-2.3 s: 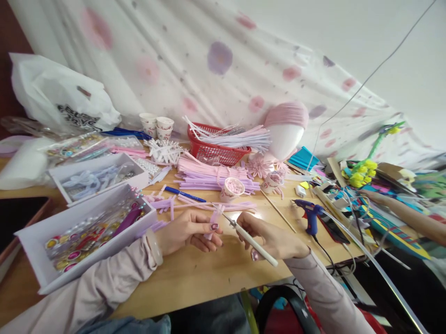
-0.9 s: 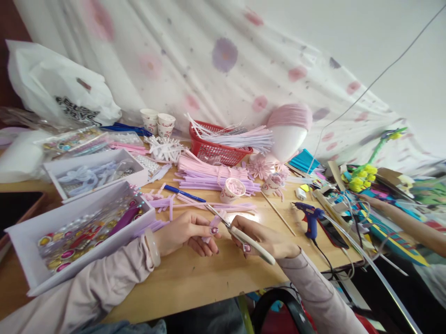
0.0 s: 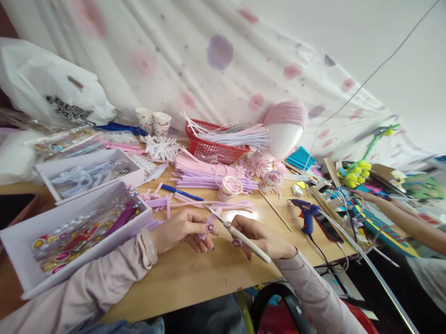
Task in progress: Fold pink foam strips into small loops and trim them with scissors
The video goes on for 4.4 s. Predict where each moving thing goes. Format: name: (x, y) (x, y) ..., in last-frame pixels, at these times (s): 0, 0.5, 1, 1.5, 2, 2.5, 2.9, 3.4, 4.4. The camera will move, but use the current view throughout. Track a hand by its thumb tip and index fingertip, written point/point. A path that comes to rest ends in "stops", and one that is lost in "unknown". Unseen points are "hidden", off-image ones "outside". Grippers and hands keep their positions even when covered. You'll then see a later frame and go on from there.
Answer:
white-handled scissors: (238, 235) (240, 229) (229, 229) (234, 234) (238, 233) stops
short pink strip piece: (210, 222) (209, 221) (212, 235) (213, 227) (214, 226) (213, 224) (213, 224) (213, 229) (210, 215)
small pink strip cuttings: (213, 217) (212, 216) (217, 230) (226, 222) (250, 176) (241, 182) (240, 185) hidden hidden
left hand: (216, 229)/(215, 236) (216, 227)/(217, 231) (221, 238)/(220, 246) (219, 231)/(219, 237) (220, 231)/(218, 237) (219, 231)/(218, 236) (219, 231)/(217, 236) (218, 237)/(217, 242) (217, 223)/(219, 225)
right hand: (231, 245)/(238, 237) (238, 234)/(244, 233) (219, 231)/(217, 227) (228, 217)/(231, 222) (249, 175)/(257, 182) (245, 182)/(248, 185) (240, 185)/(242, 189) (234, 179)/(232, 180) (214, 201)/(213, 203)

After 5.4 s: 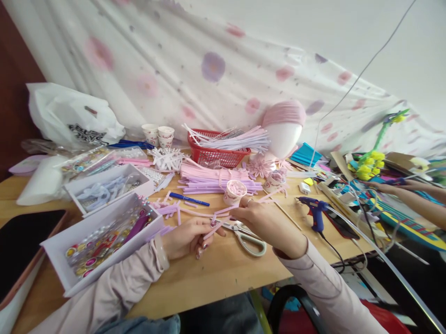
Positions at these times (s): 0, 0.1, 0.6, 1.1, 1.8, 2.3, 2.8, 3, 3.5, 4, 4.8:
pair of long pink strips: (247, 204) (244, 207) (251, 217) (225, 219) (223, 240) (224, 254) (226, 267) (221, 256) (224, 232) (219, 214) (329, 220)
short pink strip piece: (212, 231) (212, 225) (197, 218) (203, 215) (208, 218) (212, 228) (216, 238) hidden hidden hidden hidden
left hand: (217, 228)/(223, 233) (215, 223)/(220, 226) (219, 220)/(220, 215) (227, 216)/(226, 218) (234, 216)/(225, 236) (237, 232)/(226, 252) (241, 248)/(226, 268) (233, 230)/(224, 252) (217, 205)/(218, 211) (192, 190)/(193, 197) (219, 216)/(220, 217)
right hand: (240, 215)/(236, 220) (241, 214)/(240, 220) (240, 202)/(239, 211) (218, 191)/(212, 202) (235, 192)/(227, 205) (330, 211)/(316, 215) (262, 209)/(252, 222) (322, 187)/(300, 200) (221, 232)/(216, 239) (265, 241)/(263, 252) (319, 203)/(288, 228)

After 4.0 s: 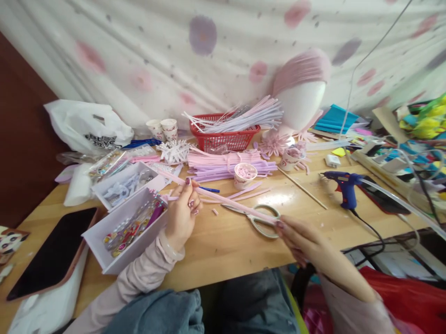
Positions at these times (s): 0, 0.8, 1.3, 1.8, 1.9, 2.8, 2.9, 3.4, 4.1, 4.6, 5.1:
pair of long pink strips: (223, 200) (352, 198) (258, 152) (224, 157) (228, 150) (253, 149) (259, 148) (246, 160) (234, 161) (238, 162) (243, 166)
short pink strip piece: hidden hidden hidden hidden hidden (225, 209) (225, 209) (226, 211) (225, 220) (229, 221) (226, 209)
left hand: (194, 180)/(196, 186) (225, 202)/(226, 203) (230, 207)/(238, 213) (230, 208)/(235, 215) (233, 212)/(239, 213) (230, 218)/(228, 216) (229, 217)/(230, 214) (228, 217)/(227, 217) (223, 207)/(222, 213) (216, 197)/(219, 211) (214, 195)/(219, 201)
right hand: (276, 224)/(275, 235) (339, 178)/(302, 210) (241, 151)/(245, 181) (216, 197)/(215, 195) (219, 194)/(214, 190) (219, 196)/(219, 194) (219, 194)/(219, 192) (219, 200)/(219, 197) (217, 217)/(206, 187) (221, 216)/(207, 186) (220, 194)/(213, 179)

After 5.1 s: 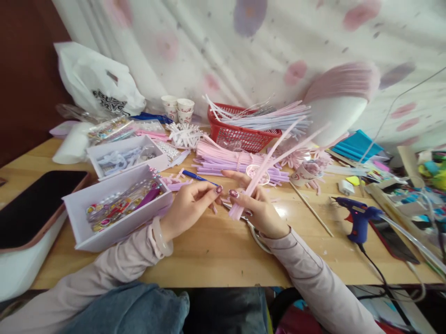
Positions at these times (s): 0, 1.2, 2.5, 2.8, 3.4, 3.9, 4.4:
pair of long pink strips: (265, 167) (261, 160) (260, 163) (258, 157) (256, 157) (255, 159) (260, 157)
left hand: (223, 192)/(225, 199) (235, 227)/(227, 222) (230, 221)/(221, 222) (231, 224)/(220, 223) (227, 224)/(213, 216) (226, 220)/(212, 217) (230, 223)/(219, 219)
right hand: (231, 193)/(224, 173) (227, 204)/(218, 188) (221, 203)/(215, 195) (219, 203)/(213, 198) (218, 202)/(214, 197) stops

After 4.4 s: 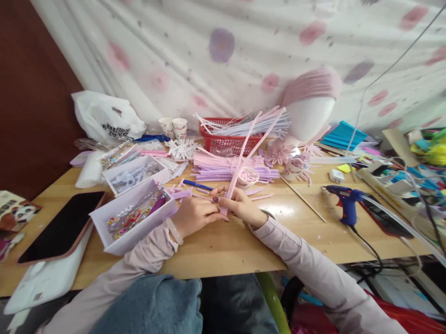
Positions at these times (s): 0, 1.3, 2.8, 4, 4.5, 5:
pair of long pink strips: (243, 161) (243, 159) (248, 155) (252, 170) stops
left hand: (226, 218)/(218, 218) (226, 215)/(220, 217) (226, 209)/(220, 215) (230, 214)/(226, 216) (226, 213)/(224, 215) (223, 214)/(220, 217)
right hand: (215, 200)/(212, 197) (216, 198)/(214, 194) (218, 196)/(215, 193) (217, 198)/(224, 210) stops

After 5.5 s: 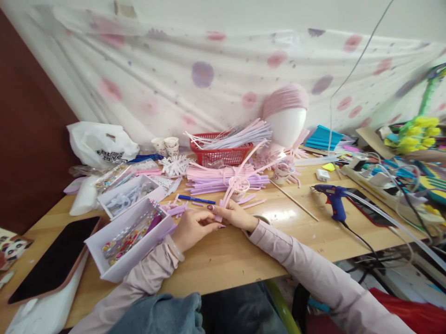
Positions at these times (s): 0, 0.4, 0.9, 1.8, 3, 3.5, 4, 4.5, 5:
white-handled scissors: hidden hidden hidden hidden (245, 226) (265, 221) (252, 215) (245, 218) (243, 217)
pair of long pink strips: (240, 173) (238, 173) (242, 174) (228, 164) (207, 178) (204, 171) (217, 171) (230, 166) (228, 175)
short pink strip piece: hidden hidden (220, 217) hidden (208, 214) (206, 211) (211, 216) (215, 220) (215, 220)
left hand: (219, 224)/(218, 224) (220, 226)/(219, 226) (224, 227)/(220, 232) (217, 210)/(220, 214) (212, 206)/(215, 209) (212, 203)/(215, 208) (217, 212)/(222, 218) (220, 218)/(226, 219) (221, 219)/(225, 221)
right hand: (210, 208)/(218, 220) (209, 208)/(217, 222) (214, 201)/(227, 214) (210, 215)/(224, 212) (252, 228)/(248, 227) (265, 228)/(269, 222) (243, 223)/(248, 212) (237, 229)/(240, 214) (237, 228)/(241, 214)

